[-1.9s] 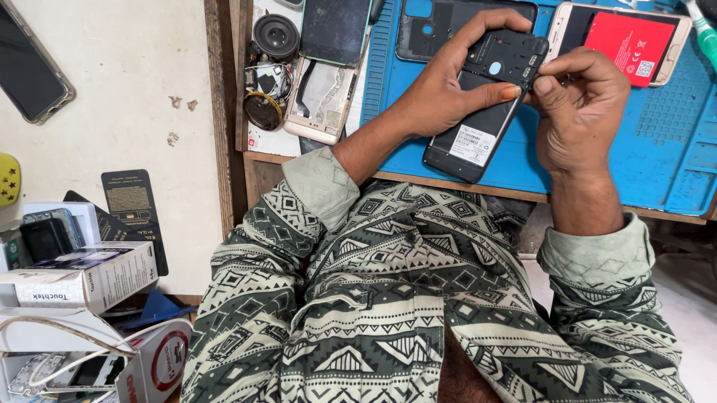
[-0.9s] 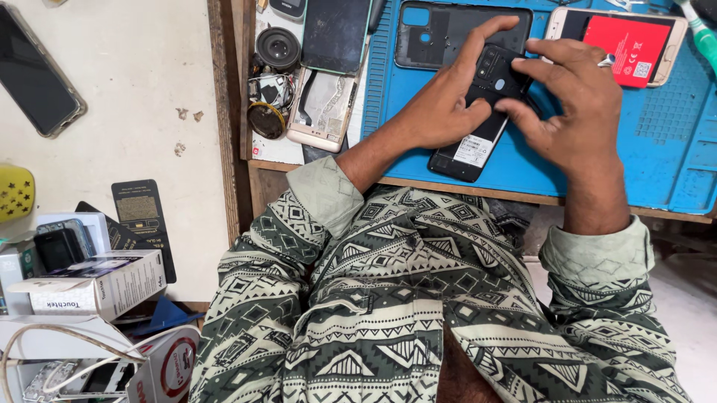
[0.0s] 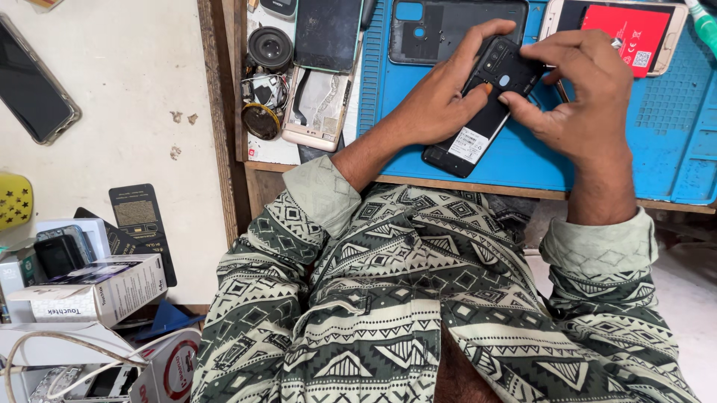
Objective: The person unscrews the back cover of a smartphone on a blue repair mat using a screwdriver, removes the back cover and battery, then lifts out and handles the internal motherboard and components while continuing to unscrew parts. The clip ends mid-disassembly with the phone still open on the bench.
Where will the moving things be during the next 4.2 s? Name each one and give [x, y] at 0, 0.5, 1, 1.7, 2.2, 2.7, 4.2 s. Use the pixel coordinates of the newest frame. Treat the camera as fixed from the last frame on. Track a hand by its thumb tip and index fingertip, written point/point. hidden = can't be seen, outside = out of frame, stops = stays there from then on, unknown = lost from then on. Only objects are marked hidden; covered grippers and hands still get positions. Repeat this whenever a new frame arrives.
black smartphone body with white battery label: [483, 109] [467, 110] [464, 96] [464, 88] [462, 87] [459, 87] [453, 85]
black plastic motherboard cover with fingerprint sensor: [510, 68] [488, 70] [488, 55] [489, 47] [487, 47] [485, 46] [479, 46]
left hand: [485, 89]/[505, 24] [470, 89]/[496, 30] [467, 74]/[487, 17] [467, 65]/[487, 9] [465, 65]/[486, 8] [464, 63]/[483, 8] [465, 58]/[479, 9]
right hand: [506, 98]/[530, 58] [488, 99]/[515, 51] [488, 81]/[517, 33] [488, 74]/[517, 26] [486, 75]/[512, 26] [484, 73]/[512, 28] [475, 73]/[507, 34]

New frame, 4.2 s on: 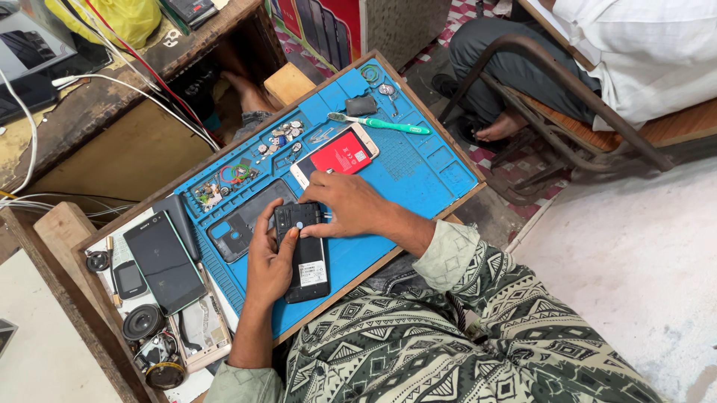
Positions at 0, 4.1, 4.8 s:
black smartphone body with white battery label: [303, 252] [252, 313] [253, 312]
black plastic motherboard cover with fingerprint sensor: [297, 219] [243, 277] [243, 276]
left hand: [296, 231]/[281, 201] [241, 290]/[224, 261] [240, 289]/[222, 260]

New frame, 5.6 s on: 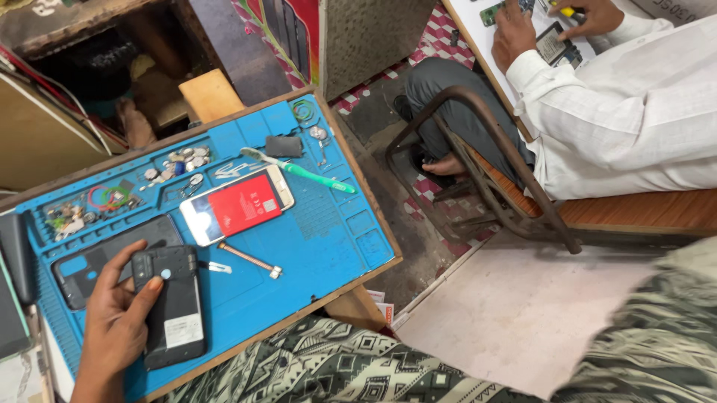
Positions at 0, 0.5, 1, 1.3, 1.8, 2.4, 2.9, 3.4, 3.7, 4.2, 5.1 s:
black smartphone body with white battery label: [170, 307] [207, 266] [236, 255] [225, 266] [223, 270] [222, 270] [221, 271] [230, 268] [237, 259] [253, 253] [262, 248]
black plastic motherboard cover with fingerprint sensor: [165, 265] [189, 233] [218, 222] [211, 231] [210, 233] [211, 233] [211, 235] [220, 232] [228, 225] [246, 218] [258, 214]
left hand: [158, 283]/[142, 244] [195, 259]/[164, 220] [224, 246]/[188, 208] [220, 245]/[188, 208] [216, 248]/[191, 209] [214, 249]/[192, 208] [212, 251]/[192, 209] [226, 250]/[202, 208] [233, 248]/[204, 197] [246, 253]/[211, 196] [257, 248]/[225, 192]
right hand: [674, 27]/[676, 10] [284, 185]/[275, 181] [258, 227]/[242, 208] [233, 257]/[208, 211] [231, 259]/[204, 215] [230, 259]/[203, 214] [232, 264]/[202, 218] [246, 253]/[217, 212] [254, 245]/[229, 205] [260, 235]/[243, 202] [269, 230]/[254, 198]

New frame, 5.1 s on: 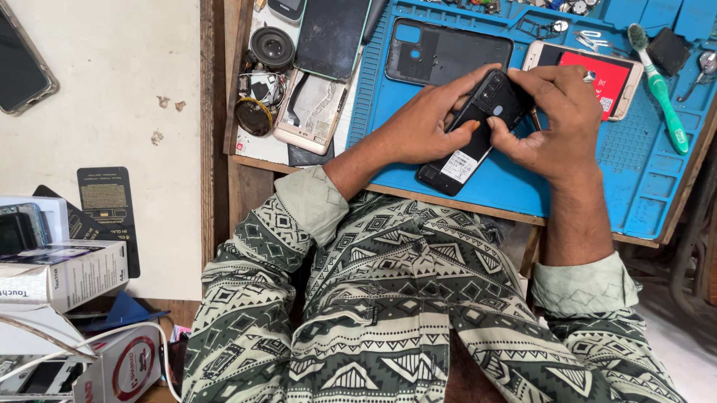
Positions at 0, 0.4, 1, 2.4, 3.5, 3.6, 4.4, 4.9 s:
black smartphone body with white battery label: [475, 132] [473, 133] [462, 129] [456, 138] [431, 142] [428, 140] [422, 143] [424, 145]
black plastic motherboard cover with fingerprint sensor: [502, 98] [500, 98] [487, 88] [472, 98] [455, 102] [452, 100] [445, 103] [444, 102]
left hand: [471, 129]/[495, 55] [465, 127]/[489, 50] [465, 105]/[478, 49] [457, 120]/[486, 63] [426, 116]/[449, 44] [423, 116]/[446, 43] [428, 119]/[444, 39] [429, 122]/[447, 39]
right hand: [493, 121]/[515, 81] [493, 120]/[516, 90] [501, 115]/[521, 86] [472, 129]/[485, 97] [442, 106]/[459, 77] [438, 100]/[457, 74] [438, 79]/[448, 66] [436, 85]/[443, 68]

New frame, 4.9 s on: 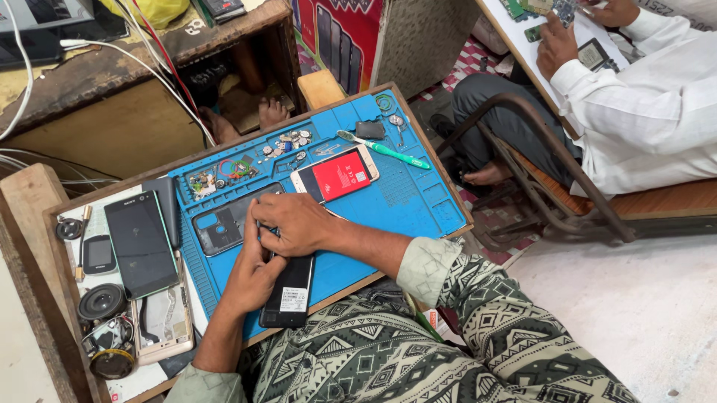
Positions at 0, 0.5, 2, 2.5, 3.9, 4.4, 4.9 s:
black smartphone body with white battery label: [289, 275] [290, 280] [293, 250] [295, 251] [299, 244] [302, 243] [301, 249]
black plastic motherboard cover with fingerprint sensor: [280, 238] [282, 241] [238, 249] [245, 247] [257, 271] [259, 269] [259, 262]
blue phone motherboard with metal shields: hidden hidden hidden [271, 225] [300, 241] [298, 238] [301, 231]
left hand: [281, 258]/[252, 202] [283, 260]/[251, 205] [285, 240]/[267, 203] [288, 235]/[269, 203] [323, 263]/[274, 212] [314, 257]/[276, 210] [308, 248]/[290, 213]
right hand: [264, 234]/[261, 221] [264, 238]/[264, 225] [297, 243]/[280, 203] [299, 232]/[289, 203] [320, 248]/[316, 226] [313, 245]/[310, 231] [324, 234]/[307, 221]

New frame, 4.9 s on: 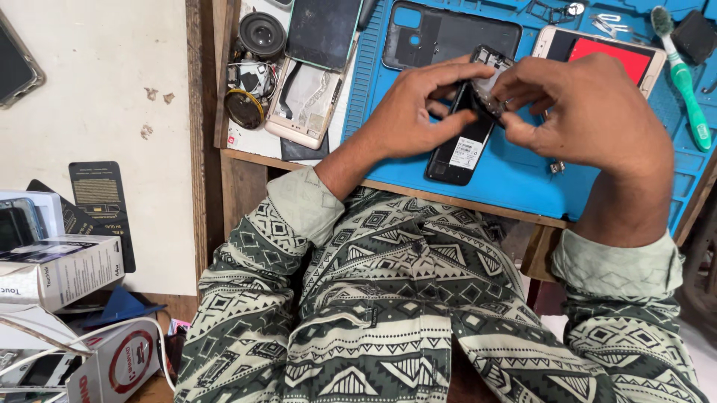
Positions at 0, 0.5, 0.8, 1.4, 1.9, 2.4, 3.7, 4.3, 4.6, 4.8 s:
black smartphone body with white battery label: [468, 118] [467, 116] [465, 120] [462, 130] [464, 132] [458, 130] [466, 125] stops
black plastic motherboard cover with fingerprint sensor: [483, 105] [476, 106] [475, 111] [491, 162] stops
blue phone motherboard with metal shields: [486, 97] [485, 93] [488, 92] [489, 91] [490, 93] [484, 89] [486, 76] stops
left hand: [475, 122]/[492, 66] [469, 109]/[482, 68] [448, 112]/[481, 69] [468, 94]/[469, 79] [467, 111]/[467, 88] [461, 90]/[459, 81] [459, 103]/[467, 61] stops
right hand: [508, 120]/[504, 90] [512, 111]/[509, 88] [524, 102]/[528, 68] [514, 86]/[518, 55] [518, 89]/[509, 61] [511, 87]/[527, 65] [527, 75]/[526, 68] stops

